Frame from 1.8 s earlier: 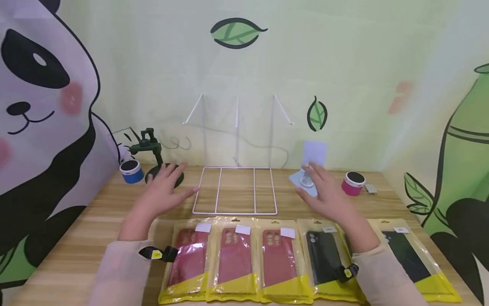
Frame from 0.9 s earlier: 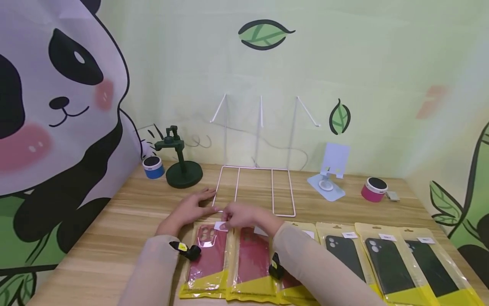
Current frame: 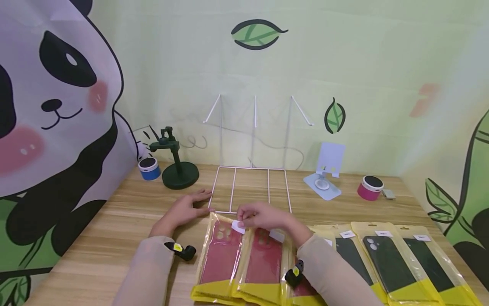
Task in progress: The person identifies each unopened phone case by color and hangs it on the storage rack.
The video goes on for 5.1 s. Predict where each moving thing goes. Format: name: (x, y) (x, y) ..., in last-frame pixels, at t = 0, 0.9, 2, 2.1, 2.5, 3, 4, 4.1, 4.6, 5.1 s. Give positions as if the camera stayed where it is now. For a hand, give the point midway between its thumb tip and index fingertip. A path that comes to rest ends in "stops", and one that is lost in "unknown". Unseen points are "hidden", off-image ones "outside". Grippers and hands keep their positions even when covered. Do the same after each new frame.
red phone case in yellow pouch: (222, 258) (246, 211) (262, 160) (260, 157) (251, 155) (249, 155) (255, 155) (256, 152) (253, 140) (257, 141)
right hand: (238, 218) (266, 183) (269, 128) (267, 126) (260, 126) (259, 128) (260, 127) (261, 124) (270, 124) (271, 214)

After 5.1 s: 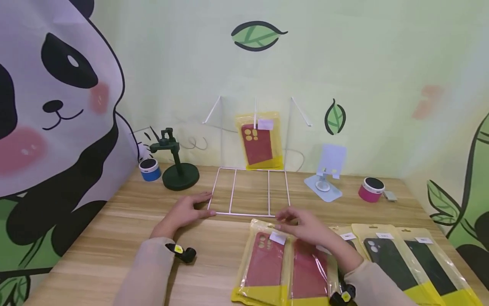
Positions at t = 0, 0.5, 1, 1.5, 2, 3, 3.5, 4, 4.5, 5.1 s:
red phone case in yellow pouch: (265, 263) (262, 263) (260, 255) (261, 250) (266, 234) (220, 192) (257, 161) (252, 145) stops
right hand: (271, 215) (276, 228) (275, 220) (276, 211) (284, 195) (241, 141) (270, 130) (268, 127) (269, 128) (277, 129)

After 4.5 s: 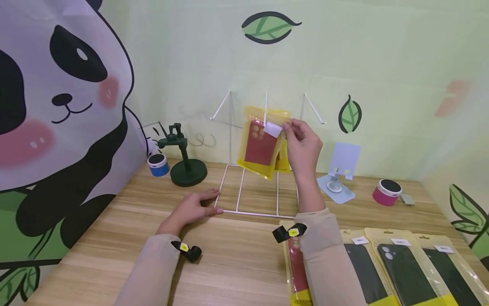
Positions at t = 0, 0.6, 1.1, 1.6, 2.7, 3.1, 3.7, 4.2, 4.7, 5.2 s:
red phone case in yellow pouch: (301, 266) (301, 266) (301, 266) (314, 267) (309, 265) (307, 260) (312, 235) (296, 206) (268, 177) (270, 171)
right hand: (279, 125) (288, 126) (292, 185) (309, 220) (312, 221) (313, 213) (319, 195) (305, 166) (282, 135) (282, 131)

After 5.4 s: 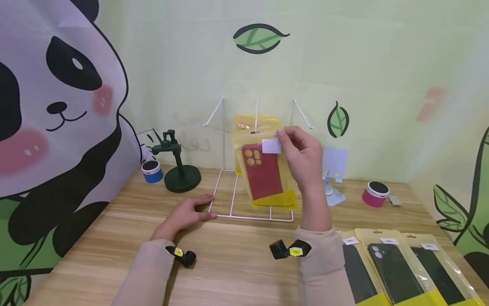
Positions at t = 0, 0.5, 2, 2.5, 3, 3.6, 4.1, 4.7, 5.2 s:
red phone case in yellow pouch: (264, 170) (261, 159) (256, 154) stops
black phone case in yellow pouch: (356, 272) (356, 272) (356, 272) (357, 276) (355, 276) (345, 259) (338, 229) (325, 171) (317, 163)
right hand: (272, 134) (272, 134) (314, 209) (340, 231) (339, 230) (332, 210) (339, 189) (335, 138) (324, 130)

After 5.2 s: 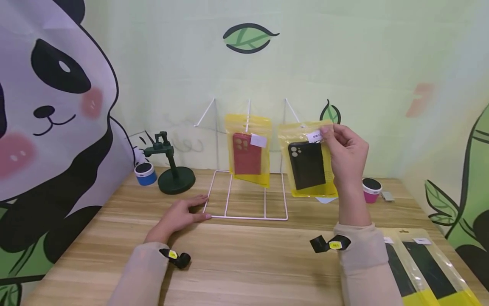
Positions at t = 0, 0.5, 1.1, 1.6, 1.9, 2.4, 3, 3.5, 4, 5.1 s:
black phone case in yellow pouch: (308, 162) (296, 148) (293, 146) (294, 149) (300, 150) stops
black phone case in yellow pouch: (393, 268) (393, 268) (393, 268) (393, 268) (393, 268) (393, 268) (390, 270) (388, 271) (373, 255) (348, 218)
right hand: (314, 128) (309, 127) (308, 128) (313, 129) (323, 138) (336, 177) (366, 227) (366, 227) (352, 210) (348, 179)

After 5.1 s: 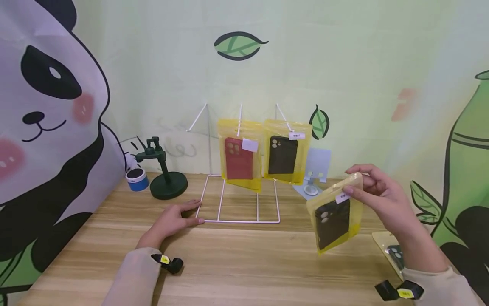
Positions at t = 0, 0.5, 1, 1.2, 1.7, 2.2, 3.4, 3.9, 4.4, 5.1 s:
black phone case in yellow pouch: (335, 218) (306, 173) (296, 167) (294, 165) (280, 150) (285, 154) stops
dark green phone case in yellow pouch: (402, 262) (402, 262) (402, 262) (402, 262) (402, 262) (402, 262) (402, 262) (410, 270) (381, 263) (370, 247)
right hand: (335, 180) (315, 139) (302, 131) (297, 132) (292, 132) (297, 130) (348, 211) (380, 237) (351, 235) (341, 214)

